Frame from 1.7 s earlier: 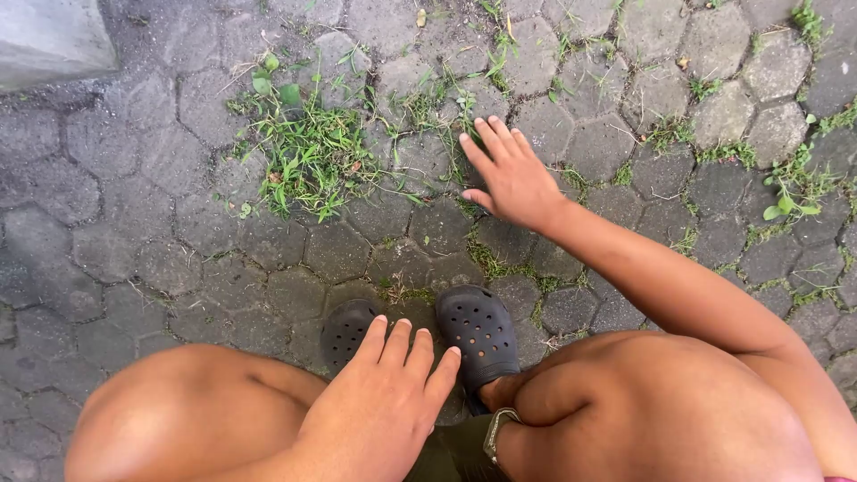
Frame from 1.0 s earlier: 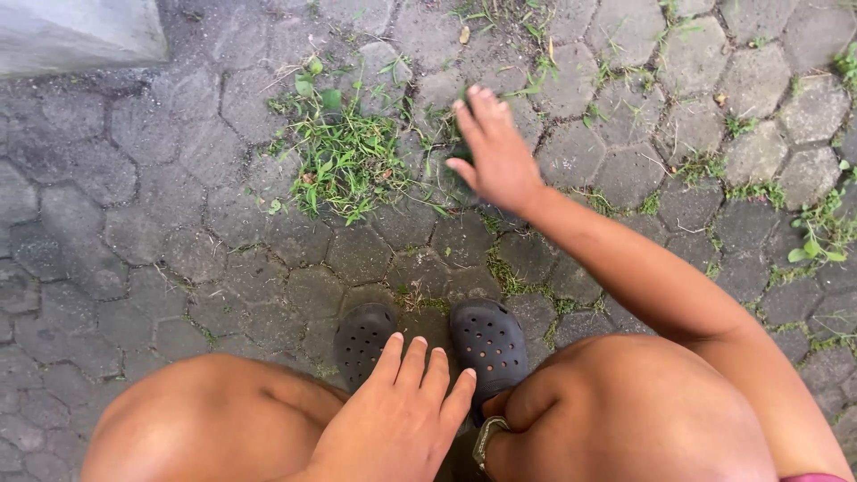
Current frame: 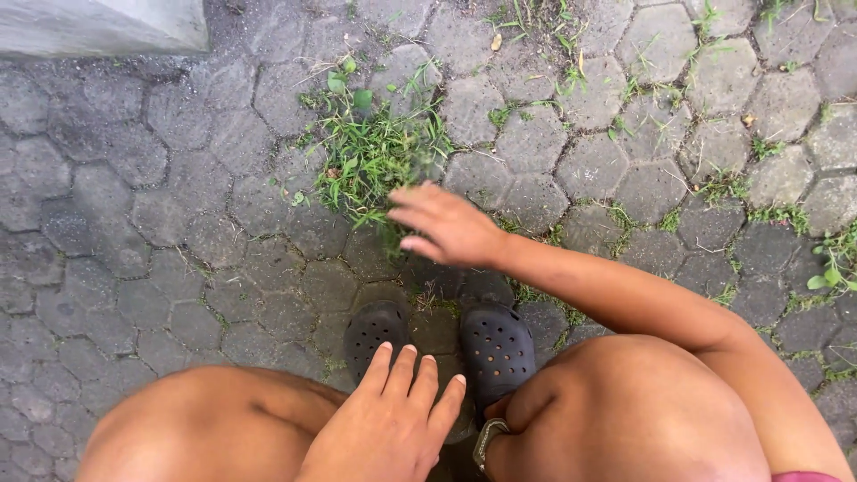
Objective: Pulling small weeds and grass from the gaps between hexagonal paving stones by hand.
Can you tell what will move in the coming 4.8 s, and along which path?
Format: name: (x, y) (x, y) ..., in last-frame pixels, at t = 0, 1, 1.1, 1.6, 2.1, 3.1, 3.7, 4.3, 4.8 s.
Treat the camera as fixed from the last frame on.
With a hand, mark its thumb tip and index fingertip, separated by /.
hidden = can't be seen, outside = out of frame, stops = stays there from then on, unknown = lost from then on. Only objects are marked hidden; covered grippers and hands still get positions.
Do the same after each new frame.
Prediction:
pile of pulled grass and weeds: (372, 155) (358, 162) (346, 169) (367, 188) stops
small green weed tuft: (499, 116) (499, 116) (499, 116) (499, 116) (507, 111) (504, 111) (524, 103) (535, 77) hidden
left hand: (442, 437)/(458, 381) (441, 437)/(456, 406) (439, 429)/(455, 400) (454, 431)/(470, 398) (457, 430)/(472, 391) stops
right hand: (398, 242)/(387, 216) (367, 155)/(373, 104) (354, 207)/(353, 177) (488, 135)/(515, 80) (518, 104)/(519, 109) (508, 113)/(516, 110) (532, 107)/(532, 116) (551, 78)/(546, 90) (488, 127)/(473, 118)

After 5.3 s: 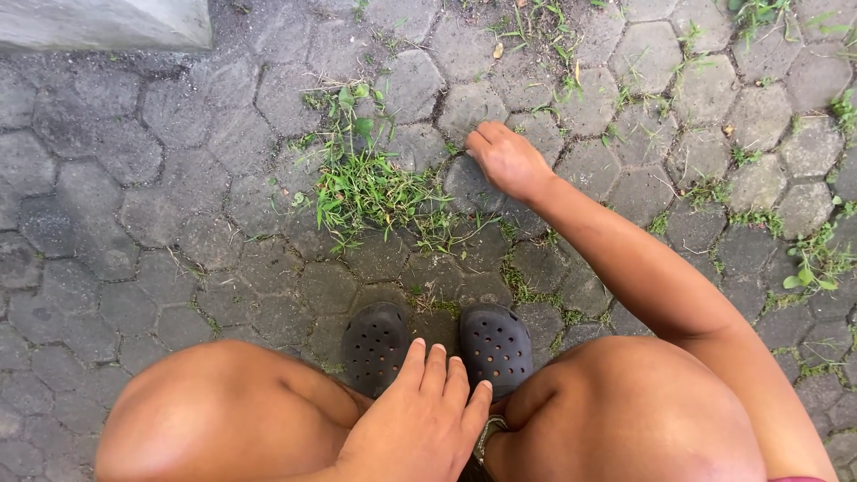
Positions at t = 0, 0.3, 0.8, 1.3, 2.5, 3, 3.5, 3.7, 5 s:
left hand: (472, 432)/(485, 385) (469, 426)/(481, 383) (469, 424)/(483, 386) (470, 425)/(482, 387) (470, 431)/(485, 387) (469, 420)/(484, 383) (468, 418)/(482, 379) (467, 416)/(480, 379) (469, 411)/(481, 374)
right hand: (471, 147)/(480, 154) (479, 134)/(483, 151) (455, 159)/(451, 138) (440, 152)/(444, 161) (491, 136)/(500, 148) (457, 172)/(463, 183) (561, 85)/(571, 80) (568, 78)/(578, 90) (610, 35)/(606, 48)

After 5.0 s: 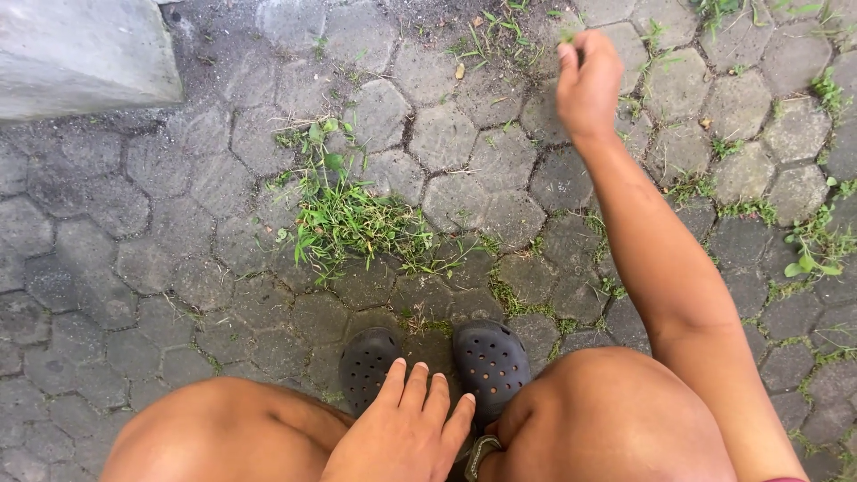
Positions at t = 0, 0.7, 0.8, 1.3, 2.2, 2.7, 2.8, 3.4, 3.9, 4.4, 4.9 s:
clump of long grass with roots: hidden outside outside outside outside outside outside outside (535, 44) stops
left hand: (455, 438)/(467, 398) (457, 437)/(468, 405) (460, 440)/(470, 405) (466, 439)/(471, 401) (472, 427)/(466, 396) (465, 408)/(458, 393) (458, 404)/(433, 389) (463, 404)/(459, 387) (469, 420)/(464, 391) (466, 407)/(460, 387) (458, 400)/(437, 388)
right hand: (564, 44)/(562, 58) (479, 65)/(494, 20) (480, 56)/(491, 45) outside outside outside outside outside outside (537, 32)/(545, 48) outside

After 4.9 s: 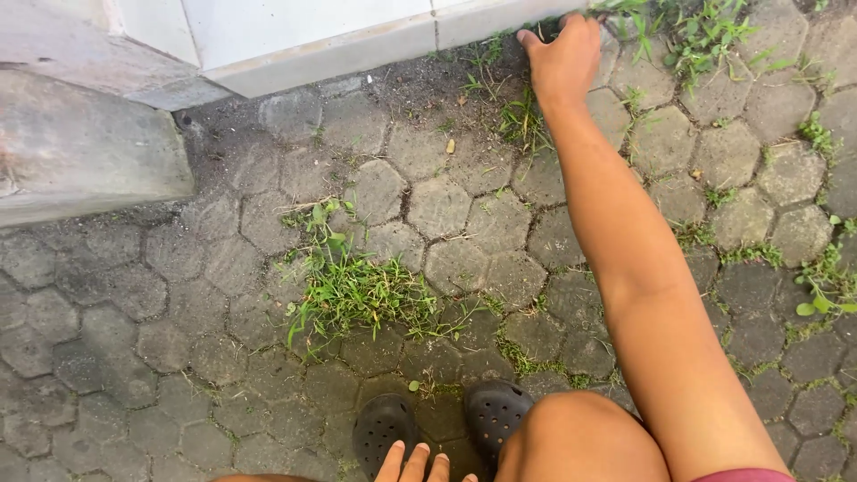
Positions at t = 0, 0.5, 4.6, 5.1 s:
clump of long grass with roots: (521, 122) (521, 122) (479, 175) (459, 241)
left hand: (475, 477)/(453, 463) outside/(444, 465) (469, 473)/(457, 437) outside/(459, 471)
right hand: (522, 32)/(563, 26) (542, 28)/(540, 34) (499, 176)/(472, 169) (423, 193)/(451, 179)

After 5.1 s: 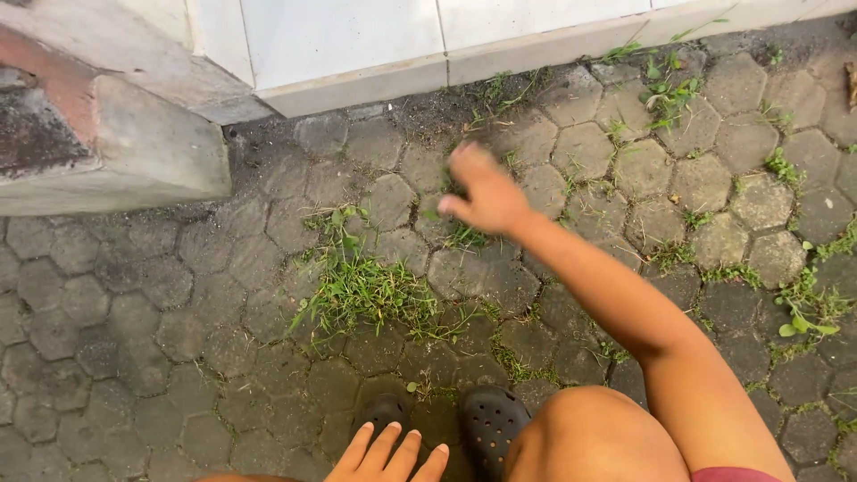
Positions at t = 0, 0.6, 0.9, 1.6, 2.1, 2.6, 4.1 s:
clump of long grass with roots: (467, 236) (467, 236) (467, 236) (433, 240) (445, 261) stops
left hand: outside/(446, 447) outside/(456, 468) outside/(473, 474) outside/(486, 477) outside/(478, 479) outside/(478, 473) outside/(452, 468)
right hand: (428, 194)/(454, 187) (382, 217)/(385, 198) (447, 158)/(477, 119) (425, 248)/(424, 228) (468, 208)/(470, 204) (503, 161)/(508, 161) (458, 194)/(462, 201)

